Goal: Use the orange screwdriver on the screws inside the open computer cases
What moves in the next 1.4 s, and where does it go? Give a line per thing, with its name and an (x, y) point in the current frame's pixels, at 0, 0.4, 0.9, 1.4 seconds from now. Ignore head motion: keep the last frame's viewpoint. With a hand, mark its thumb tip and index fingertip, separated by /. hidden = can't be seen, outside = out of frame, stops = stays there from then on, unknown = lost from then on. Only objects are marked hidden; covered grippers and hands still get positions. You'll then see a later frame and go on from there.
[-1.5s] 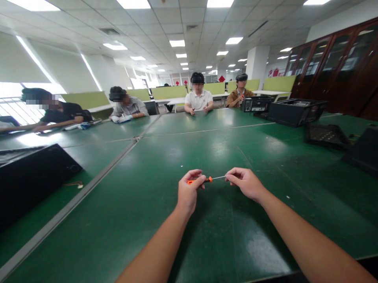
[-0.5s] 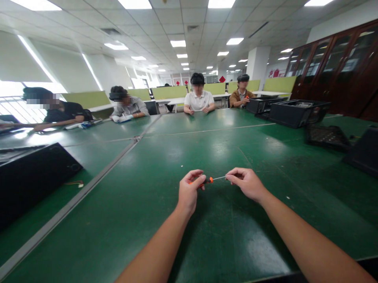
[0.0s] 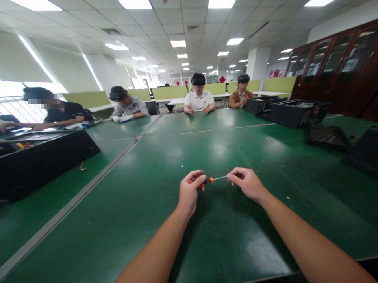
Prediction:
orange and black screwdriver: (209, 181) (209, 181) (212, 181) (221, 186)
left hand: (206, 176)/(204, 174) (208, 177)/(205, 174) (217, 183)/(213, 180) (221, 183)/(222, 196)
right hand: (227, 176)/(228, 180) (227, 175)/(229, 179) (229, 172)/(231, 176) (222, 192)/(220, 191)

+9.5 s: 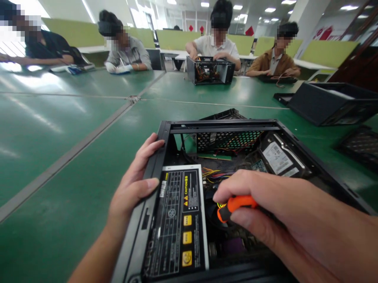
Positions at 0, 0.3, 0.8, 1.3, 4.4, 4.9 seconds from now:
orange and black screwdriver: (232, 208) (227, 207) (228, 224) (237, 155) hidden (241, 210)
open black computer case with black-labelled power supply: (227, 200) (224, 201) (229, 201) (233, 208) hidden hidden
left hand: (160, 178)/(165, 145) (160, 180)/(165, 146) (161, 180)/(164, 146) (158, 180)/(163, 145) outside/(5, 136) (186, 189)/(195, 181)
right hand: (235, 208)/(217, 208) (231, 211)/(215, 213) (239, 232)/(209, 229) (237, 162)/(219, 146) unknown

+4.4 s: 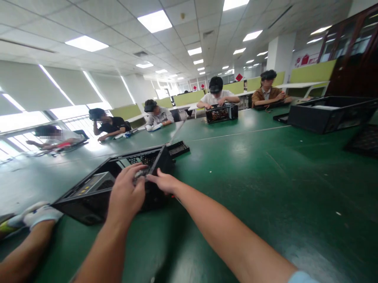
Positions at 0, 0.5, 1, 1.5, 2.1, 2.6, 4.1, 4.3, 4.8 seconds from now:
orange and black screwdriver: hidden (265, 202) (257, 191) (257, 188) (261, 187) (252, 187) (257, 184) stops
open black computer case with black-labelled power supply: (115, 187) (151, 189) stops
left hand: (144, 176)/(148, 168) (222, 192)/(226, 187) (230, 193)/(227, 178) (233, 197)/(234, 187) (233, 198)/(236, 189) (237, 198)/(239, 193) (237, 202)/(240, 195) (240, 205)/(241, 196) (234, 203)/(237, 190)

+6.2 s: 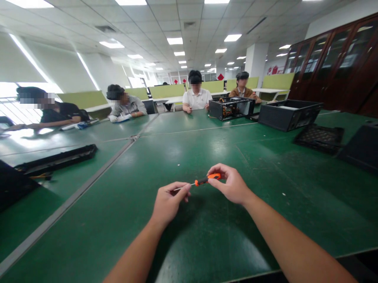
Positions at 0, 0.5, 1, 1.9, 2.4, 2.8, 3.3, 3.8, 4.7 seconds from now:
orange and black screwdriver: (203, 181) (200, 203) (205, 189) (199, 196) (202, 193) (200, 191) (192, 190) (189, 185) (193, 188)
left hand: (191, 188)/(192, 190) (194, 192)/(195, 189) (201, 200)/(201, 183) (205, 206)/(204, 209) (200, 199)/(203, 196) (200, 199)/(200, 199) (196, 194)/(197, 191) (190, 189)/(190, 192) (192, 191)/(192, 191)
right hand: (209, 181)/(208, 175) (201, 206)/(201, 204) (206, 187)/(205, 185) (197, 208)/(197, 201) (198, 199)/(197, 192) (200, 195)/(198, 189) (198, 206)/(194, 190) (201, 190)/(199, 180) (201, 194)/(201, 188)

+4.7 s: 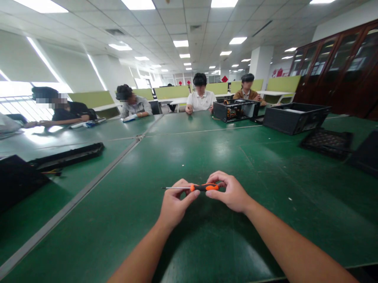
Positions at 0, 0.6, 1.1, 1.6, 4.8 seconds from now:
orange and black screwdriver: (198, 188) (198, 193) (303, 188) hidden hidden
open black computer case with red graphics card: (366, 154) (366, 154) (366, 154) outside (202, 186)
left hand: (198, 192)/(198, 192) (200, 194)/(199, 194) (230, 196)/(234, 180) (330, 175)/(315, 163) (136, 175)/(143, 164)
right hand: (207, 195)/(207, 188) (203, 205)/(201, 197) (309, 191)/(283, 179) unknown

